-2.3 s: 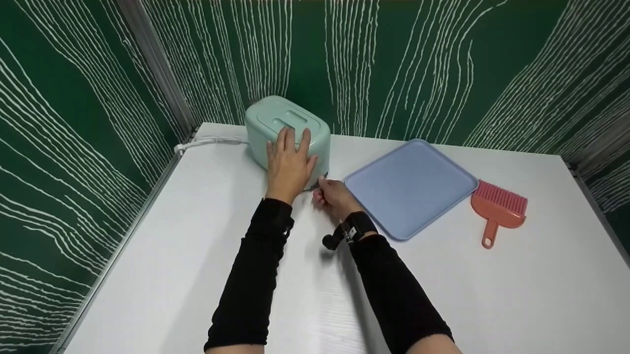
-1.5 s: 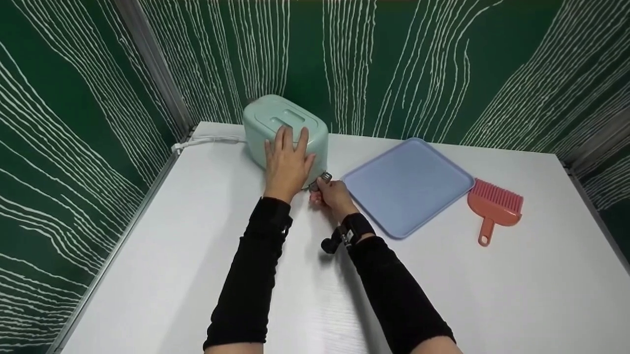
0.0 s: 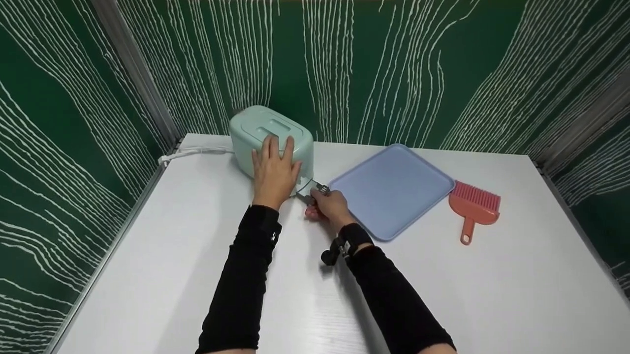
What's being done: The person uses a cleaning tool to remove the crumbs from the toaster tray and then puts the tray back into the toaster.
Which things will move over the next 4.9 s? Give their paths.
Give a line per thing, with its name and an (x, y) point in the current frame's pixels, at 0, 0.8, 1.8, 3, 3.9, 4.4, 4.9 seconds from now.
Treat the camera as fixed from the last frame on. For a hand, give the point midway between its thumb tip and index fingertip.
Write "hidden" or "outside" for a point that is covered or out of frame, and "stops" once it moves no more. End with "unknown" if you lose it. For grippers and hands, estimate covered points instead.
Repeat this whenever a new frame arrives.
metal crumb tray: (312, 191) (313, 193) (316, 195) (321, 199) (324, 201) (325, 204) (327, 206)
right hand: (324, 194) (326, 197) (331, 203) (340, 208) (345, 212) (349, 216) (352, 220)

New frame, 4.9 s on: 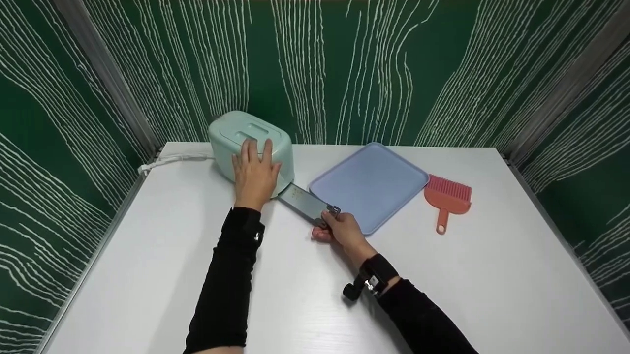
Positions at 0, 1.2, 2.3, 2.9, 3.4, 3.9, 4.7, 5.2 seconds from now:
metal crumb tray: (308, 205) (314, 212) (324, 206) (329, 204) (341, 190) (350, 184) stops
left hand: (287, 149) (288, 149) (290, 154) (304, 170) (323, 185) (352, 197) (368, 199) (367, 198)
right hand: (333, 217) (343, 225) (354, 223) (359, 219) (370, 210) (376, 205) (368, 211) (363, 215)

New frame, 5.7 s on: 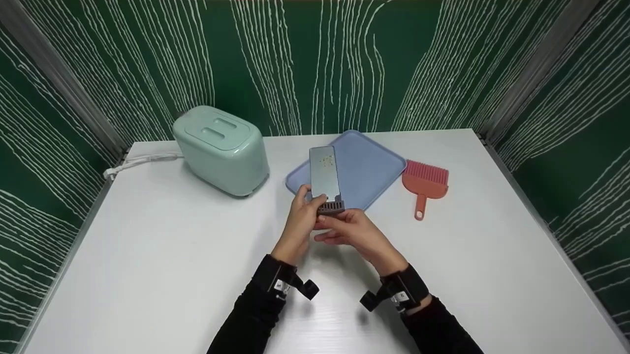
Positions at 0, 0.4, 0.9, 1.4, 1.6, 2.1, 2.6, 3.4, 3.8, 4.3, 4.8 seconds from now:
metal crumb tray: (325, 177) (327, 177) (326, 177) (326, 179) (327, 180) (327, 182) (328, 183) (330, 186) stops
red hand brush: (424, 182) (424, 182) (424, 182) (424, 182) (426, 182) (425, 182) (428, 185) (432, 189) (435, 188) (437, 183) (436, 171)
right hand: (330, 217) (351, 218) (406, 192) (436, 197) (434, 203) (435, 207) (450, 202) (457, 206) (457, 209) (460, 203) (458, 194)

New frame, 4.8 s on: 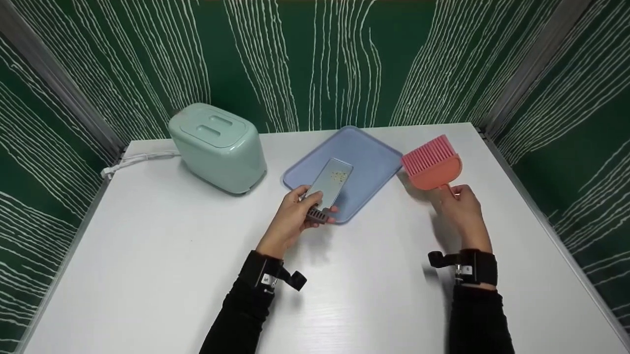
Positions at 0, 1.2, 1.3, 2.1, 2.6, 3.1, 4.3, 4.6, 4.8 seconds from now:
metal crumb tray: (329, 186) (327, 189) (326, 189) (312, 191) (307, 192) (308, 191) (316, 176) stops
red hand brush: (433, 165) (382, 153) (380, 153) (351, 165) (340, 174) (339, 175) (360, 168) stops
left hand: (335, 189) (328, 194) (326, 193) (320, 189) (328, 180) (331, 179) (322, 174) (326, 176) (327, 176)
right hand: (456, 189) (413, 181) (411, 181) (385, 185) (373, 190) (371, 191) (390, 184) stops

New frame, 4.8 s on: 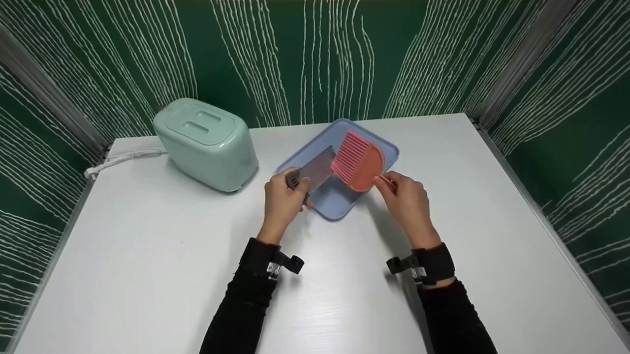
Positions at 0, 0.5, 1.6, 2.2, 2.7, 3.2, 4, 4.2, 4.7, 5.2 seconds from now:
metal crumb tray: (314, 171) (316, 173) (316, 172) (302, 179) (310, 174) (317, 172) (318, 170) (316, 170) (309, 178) (297, 177)
red hand brush: (358, 163) (360, 165) (367, 154) (342, 164) (349, 162) (356, 165) (363, 161) (372, 156) (352, 161) (336, 174)
right hand: (389, 181) (390, 180) (398, 174) (376, 181) (381, 179) (386, 182) (396, 180) (402, 175) (387, 178) (373, 188)

